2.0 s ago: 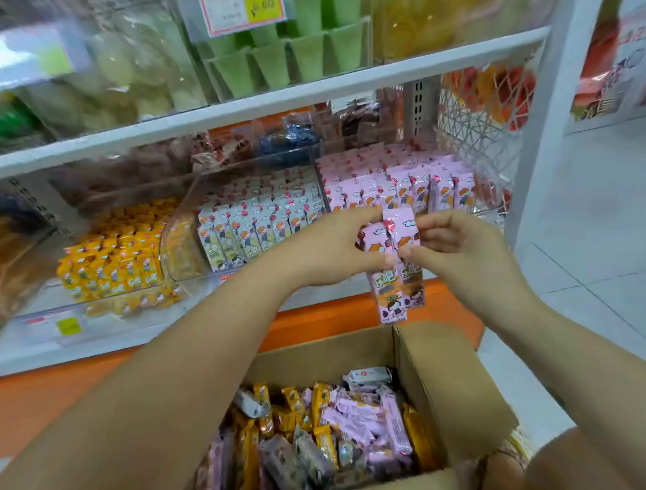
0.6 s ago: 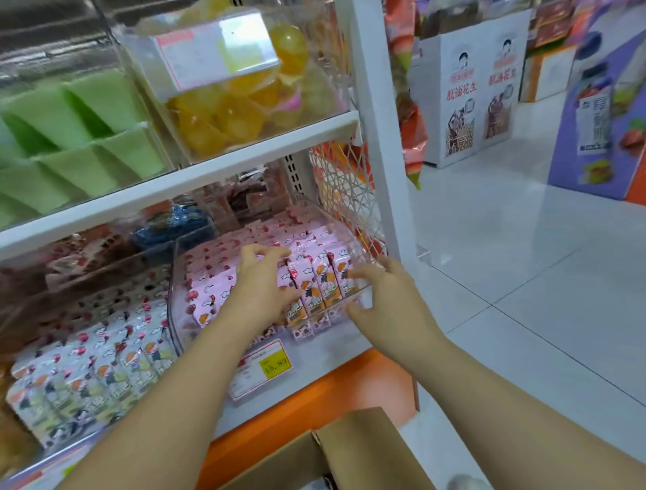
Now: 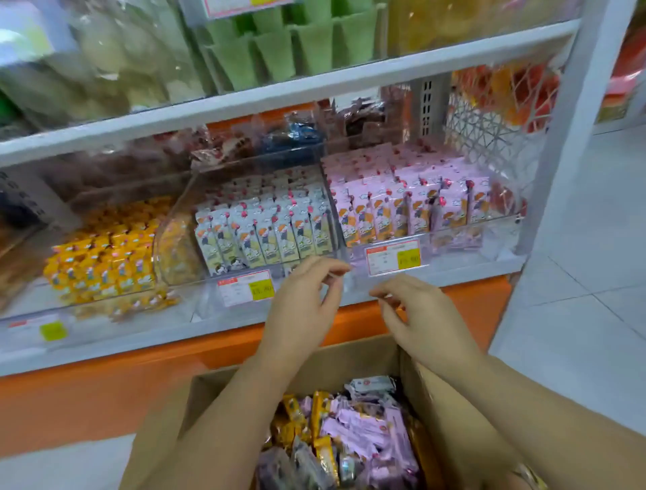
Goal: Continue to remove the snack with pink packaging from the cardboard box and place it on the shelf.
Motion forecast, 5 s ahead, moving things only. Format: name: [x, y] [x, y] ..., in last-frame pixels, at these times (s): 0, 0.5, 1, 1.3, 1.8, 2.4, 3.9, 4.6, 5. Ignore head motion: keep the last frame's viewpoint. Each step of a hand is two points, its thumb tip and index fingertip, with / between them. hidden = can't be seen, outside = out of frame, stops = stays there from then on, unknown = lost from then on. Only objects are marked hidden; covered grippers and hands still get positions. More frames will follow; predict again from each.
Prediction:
bunch of three pink snack packets: [355, 430] [355, 430] [355, 429] [354, 427] [357, 429] [340, 385] [386, 241] [396, 171] [367, 223]
left hand: [338, 276]/[350, 267] [290, 428]/[296, 416] [329, 441]/[338, 401] [338, 445]/[340, 408] [340, 418]/[335, 404] [321, 377]/[318, 358] [349, 236]/[356, 226] [387, 179]/[382, 170] [363, 212]/[361, 166]
right hand: [382, 302]/[367, 295] [375, 439]/[368, 404] [373, 426]/[368, 406] [365, 428]/[365, 408] [361, 419]/[363, 399] [331, 349]/[317, 321] [404, 239]/[401, 221] [393, 174]/[399, 144] [382, 210]/[364, 189]

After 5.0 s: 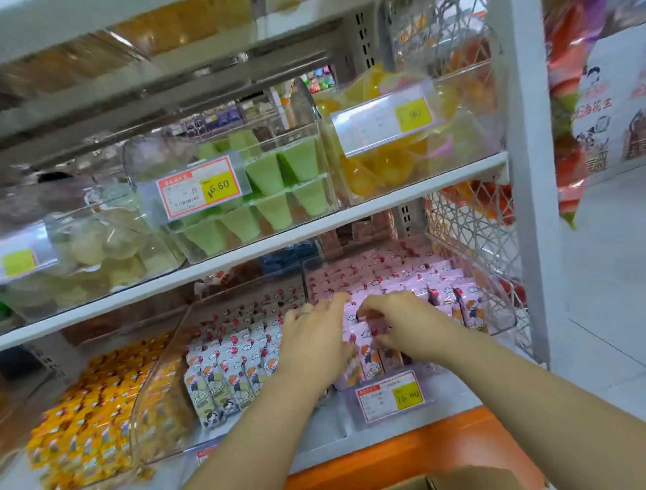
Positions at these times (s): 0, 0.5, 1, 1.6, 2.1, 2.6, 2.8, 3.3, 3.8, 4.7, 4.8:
pink snack packet: hidden hidden hidden outside outside outside outside outside outside [354, 342] [376, 309]
pink snack packet: hidden hidden hidden hidden hidden hidden hidden outside outside [464, 329] [477, 324]
left hand: [356, 336]/[347, 288] [356, 332]/[350, 308] [310, 457]/[320, 438] outside outside outside outside outside outside [361, 332]/[350, 310] [384, 302]/[373, 281]
right hand: [375, 332]/[355, 309] [381, 314]/[362, 302] outside/[374, 484] outside outside outside outside outside outside [440, 327]/[455, 326] [456, 316]/[473, 323]

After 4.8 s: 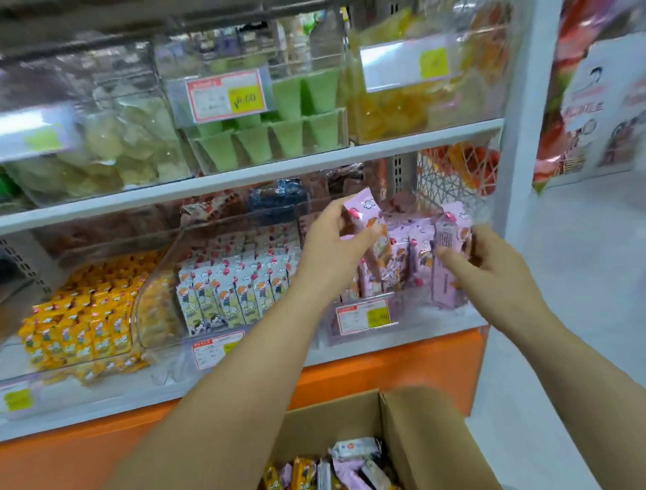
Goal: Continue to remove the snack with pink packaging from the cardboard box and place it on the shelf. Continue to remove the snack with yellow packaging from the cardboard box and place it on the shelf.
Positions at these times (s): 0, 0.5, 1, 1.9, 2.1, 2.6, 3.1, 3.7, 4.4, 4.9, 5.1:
pink snack packet: [371, 232] [403, 234] [401, 239] [387, 263] [384, 265] [385, 281] [405, 283] [418, 275] [429, 271] [430, 262] [430, 262]
pink snack packet: [451, 255] [449, 270] [443, 270] [428, 269] [419, 269] [419, 266] [450, 236] [447, 247] [450, 263] [454, 256] [454, 256]
left hand: [379, 228]/[373, 210] [410, 223]/[398, 201] [407, 225]/[397, 202] [392, 249]/[391, 227] [387, 245]/[385, 222] [395, 278]/[386, 254] [406, 269]/[394, 259] [420, 256]/[409, 251] [425, 261]/[432, 248] [400, 263]/[414, 260] [347, 332]/[360, 329]
right hand: [436, 247]/[449, 253] [441, 260]/[458, 269] [433, 257]/[439, 261] [417, 254]/[439, 265] [407, 251]/[426, 261] [410, 244]/[416, 240] [437, 226]/[447, 225] [432, 249]/[452, 206] [452, 268]/[438, 255] [433, 280]/[426, 260] [384, 332]/[375, 315]

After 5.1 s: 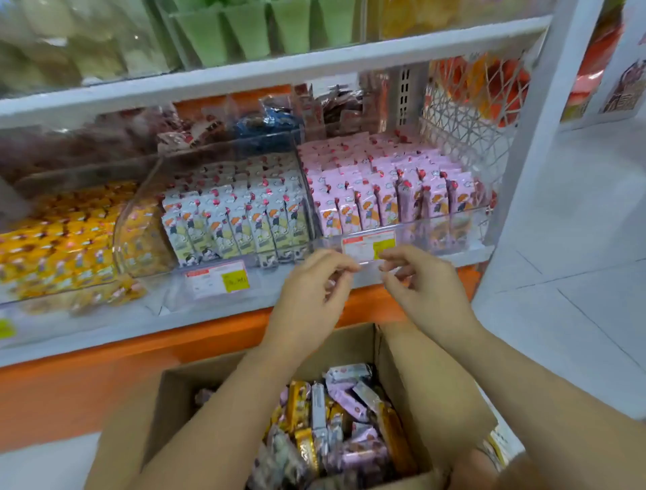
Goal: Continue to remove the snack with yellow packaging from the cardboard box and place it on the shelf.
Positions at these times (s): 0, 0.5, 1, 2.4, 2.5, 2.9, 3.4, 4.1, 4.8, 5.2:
yellow snack packet: hidden hidden [208, 482] [202, 335] [204, 337] [168, 339] [202, 357] outside outside outside
yellow snack packet: [396, 439] [396, 439] [371, 463] [211, 333] [215, 323] [231, 323] [225, 365] outside [18, 284] [28, 293]
left hand: [346, 274]/[361, 271] [217, 423]/[220, 410] [214, 454]/[213, 434] [197, 297]/[203, 304] [196, 300]/[205, 308] [168, 323]/[176, 306] [208, 347]/[205, 307] outside outside outside
right hand: [383, 274]/[375, 257] [341, 426]/[343, 384] [352, 452]/[359, 453] [207, 370]/[221, 350] [217, 349]/[226, 342] [242, 337]/[227, 332] [217, 366]/[198, 308] outside outside/[4, 266] outside

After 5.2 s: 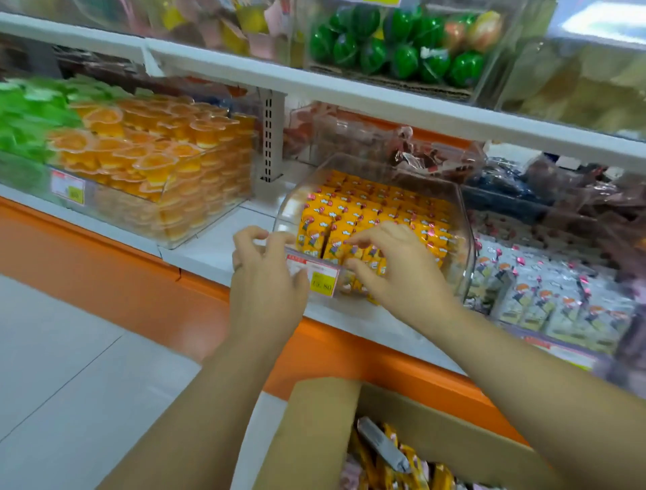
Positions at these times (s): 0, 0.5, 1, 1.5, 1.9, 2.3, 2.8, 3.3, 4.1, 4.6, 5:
yellow snack packet: hidden hidden outside outside [469, 470] [519, 374] [351, 233] [263, 240] [269, 246] [315, 223] [300, 239]
yellow snack packet: hidden hidden [420, 476] [436, 476] [503, 466] [579, 397] [425, 245] [313, 221] [306, 236] hidden hidden
left hand: [300, 266]/[293, 240] [352, 413]/[363, 415] [351, 430]/[358, 406] [352, 429]/[355, 404] [449, 441]/[419, 408] [540, 379]/[480, 310] [355, 215]/[348, 197] [267, 217]/[257, 204] [269, 221]/[257, 205] [314, 219]/[305, 207] [290, 241]/[286, 227]
right hand: [349, 256]/[348, 241] [430, 464]/[423, 446] outside/[424, 475] outside/[442, 468] outside/[502, 450] [556, 451]/[550, 348] [414, 243]/[426, 202] [309, 219]/[314, 193] [314, 254]/[300, 208] [306, 198]/[303, 177] [299, 234]/[301, 216]

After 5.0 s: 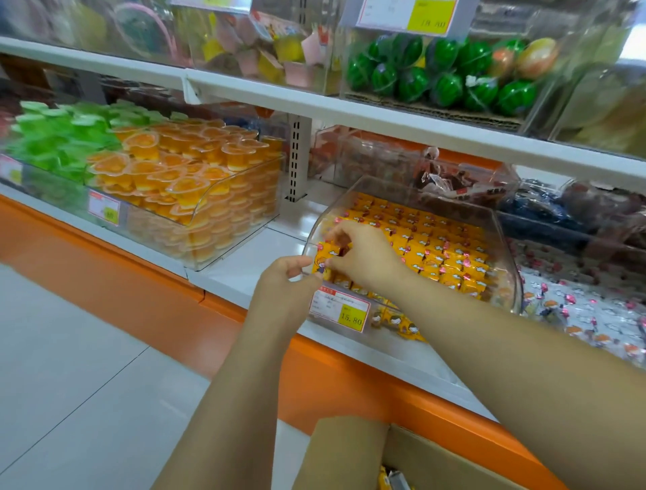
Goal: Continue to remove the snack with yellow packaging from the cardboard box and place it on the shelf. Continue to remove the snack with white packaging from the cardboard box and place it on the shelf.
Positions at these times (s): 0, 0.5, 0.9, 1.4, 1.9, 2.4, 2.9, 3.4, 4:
left hand: [316, 266]/[312, 250] [307, 282]/[321, 273] [406, 426]/[417, 420] outside outside outside outside outside outside
right hand: [324, 257]/[327, 238] [362, 269]/[351, 257] [476, 481]/[466, 474] outside outside outside outside outside outside

